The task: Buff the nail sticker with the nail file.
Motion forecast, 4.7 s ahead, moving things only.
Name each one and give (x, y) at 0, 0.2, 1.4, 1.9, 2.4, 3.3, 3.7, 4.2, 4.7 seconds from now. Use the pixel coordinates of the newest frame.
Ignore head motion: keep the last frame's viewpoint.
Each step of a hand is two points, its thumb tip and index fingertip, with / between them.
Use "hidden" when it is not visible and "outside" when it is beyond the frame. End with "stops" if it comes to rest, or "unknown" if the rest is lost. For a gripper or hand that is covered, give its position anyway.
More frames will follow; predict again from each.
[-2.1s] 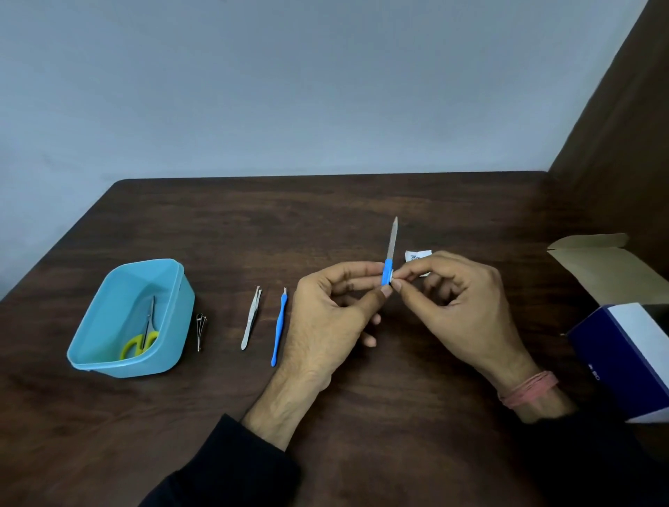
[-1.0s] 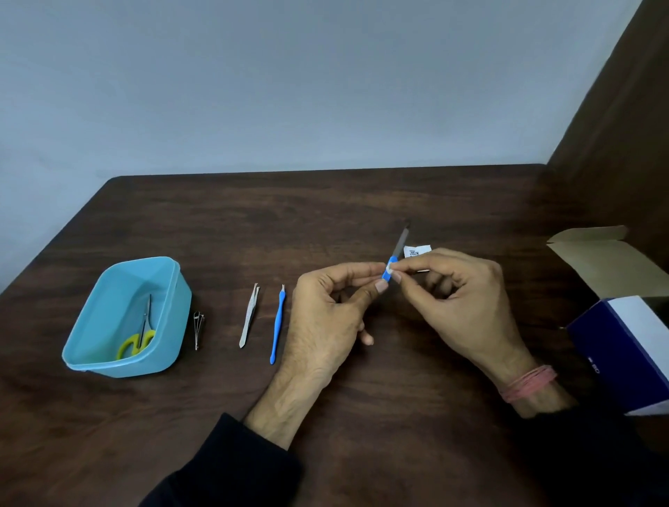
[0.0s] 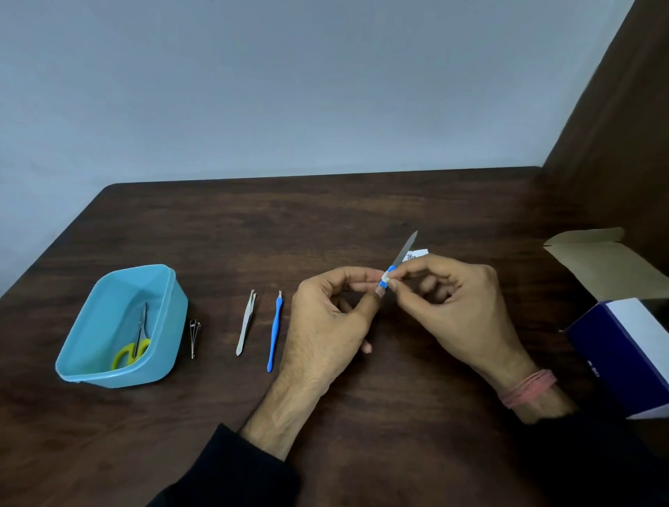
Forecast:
metal nail file with blue handle: (396, 263) (392, 268) (384, 281) (386, 278) stops
small white wipe pad: (387, 277) (383, 280) (395, 267) (401, 264) (400, 265) (404, 261) stops
right hand: (396, 286)/(395, 278) (393, 289)/(391, 282) (406, 276)/(404, 267) (409, 273)/(408, 267) stops

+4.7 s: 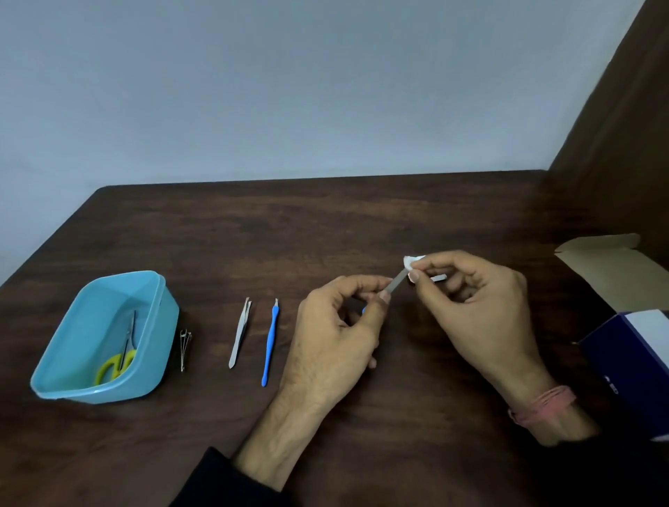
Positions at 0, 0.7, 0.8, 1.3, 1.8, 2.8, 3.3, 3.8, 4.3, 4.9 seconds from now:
small white wipe pad: (409, 264) (408, 267) (401, 270) (407, 267) (402, 268) (406, 264) (402, 268) (394, 273) (403, 268) (409, 265)
right hand: (417, 277)/(415, 270) (414, 277)/(415, 272) (411, 280)/(411, 275) (413, 278)/(416, 275) (412, 279)/(411, 274) (412, 279)/(411, 273) (409, 280)/(410, 278) (406, 284)/(406, 282) (411, 277)/(411, 273) (415, 275)/(418, 271)

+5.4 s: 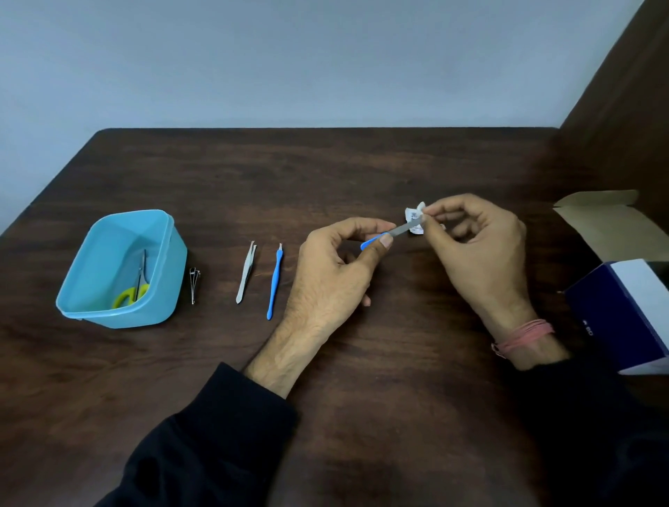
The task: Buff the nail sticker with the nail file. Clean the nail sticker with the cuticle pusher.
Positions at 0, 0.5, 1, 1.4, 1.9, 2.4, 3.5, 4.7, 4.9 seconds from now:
metal nail file with blue handle: (394, 232) (395, 222) (342, 232) (99, 242) hidden hidden (148, 276) stops
blue cuticle pusher: (275, 281) (275, 281) (275, 281) (275, 281) (275, 281) (275, 281) (396, 223) (387, 234) (386, 234)
small white wipe pad: (421, 209) (402, 228) (352, 235) (246, 248) (256, 257) (267, 253) (423, 202) (404, 203) (403, 205)
left hand: (382, 238)/(389, 231) (385, 239)/(386, 234) (332, 252)/(321, 241) (102, 241)/(75, 256) (136, 257)/(115, 248) (177, 268)/(159, 280) (381, 237)/(378, 235) (372, 247)/(385, 238) (371, 247)/(384, 239)
right hand: (424, 217)/(428, 215) (404, 233)/(406, 230) (358, 245)/(359, 241) (256, 260)/(259, 257) (266, 266)/(267, 265) (274, 262)/(277, 260) (427, 211)/(426, 206) (413, 213)/(414, 205) (413, 213)/(414, 205)

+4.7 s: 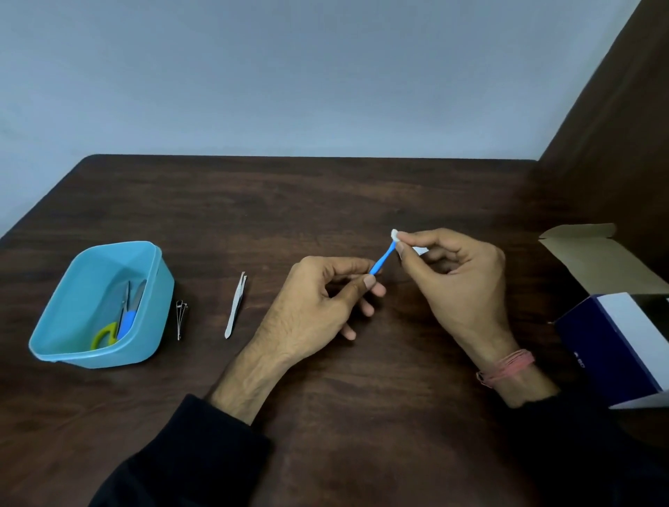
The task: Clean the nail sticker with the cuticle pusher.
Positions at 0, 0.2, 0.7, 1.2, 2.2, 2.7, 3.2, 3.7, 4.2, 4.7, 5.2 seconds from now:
small white wipe pad: (395, 235) (394, 237) (408, 227) (404, 227) (405, 229) (411, 227) (421, 223) (385, 247) (382, 247) (386, 245) (399, 238)
right hand: (405, 245)/(405, 237) (405, 245)/(405, 237) (416, 237)/(411, 231) (415, 236)/(402, 234) (412, 240)/(401, 238) (415, 235)/(406, 237) (420, 233)/(416, 236) (395, 254)/(394, 245) (396, 251)/(396, 243) (396, 252)/(397, 246) (406, 243)/(405, 237)

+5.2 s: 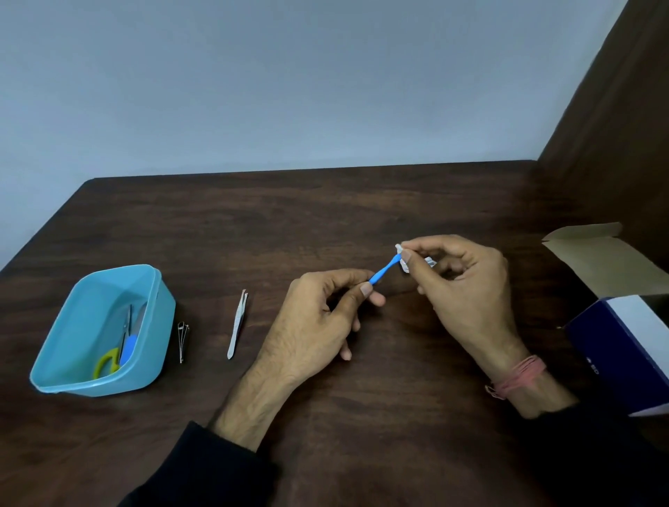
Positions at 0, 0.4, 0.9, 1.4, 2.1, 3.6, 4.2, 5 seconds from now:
small white wipe pad: (399, 249) (393, 251) (392, 252) (384, 257) (393, 250) (397, 250) (398, 247) (413, 236)
left hand: (359, 287)/(375, 278) (359, 286)/(376, 279) (360, 283)/(377, 285) (359, 280)/(378, 288) (361, 277)/(381, 287) (361, 277)/(384, 292) (360, 276)/(384, 293) (360, 273)/(385, 284)
right hand: (407, 253)/(406, 248) (403, 257)/(402, 251) (401, 258)/(400, 253) (397, 262)/(396, 256) (400, 261)/(401, 256) (407, 260)/(404, 249) (406, 257)/(406, 249) (422, 244)/(420, 238)

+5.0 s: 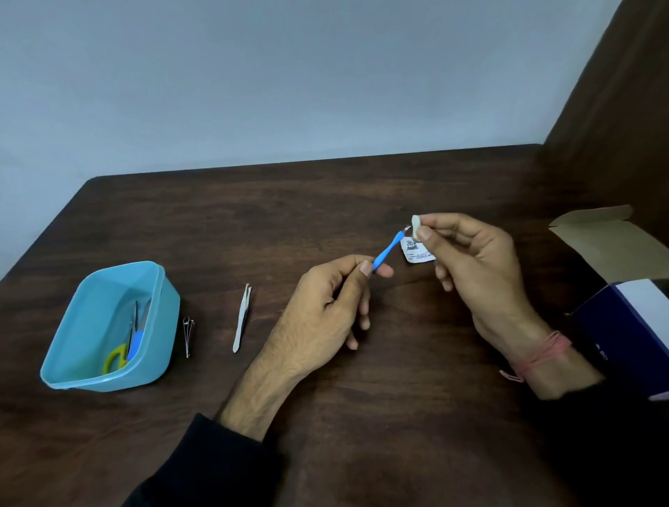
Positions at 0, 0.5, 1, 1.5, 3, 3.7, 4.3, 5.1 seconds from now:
small white wipe pad: (416, 225) (410, 233) (414, 235) (413, 225) (398, 242) (389, 245) (401, 234) (390, 242)
left hand: (362, 264)/(388, 274) (371, 268)/(392, 277) (372, 270)/(393, 280) (371, 270)/(381, 267) (366, 271)/(382, 262) (364, 269)/(381, 259) (362, 275)/(381, 256) (351, 270)/(380, 257)
right hand: (425, 233)/(422, 226) (419, 236)/(410, 235) (421, 233)/(415, 241) (418, 231)/(418, 228) (409, 246)/(404, 239) (401, 252)/(400, 246) (411, 242)/(407, 235) (406, 248)/(402, 243)

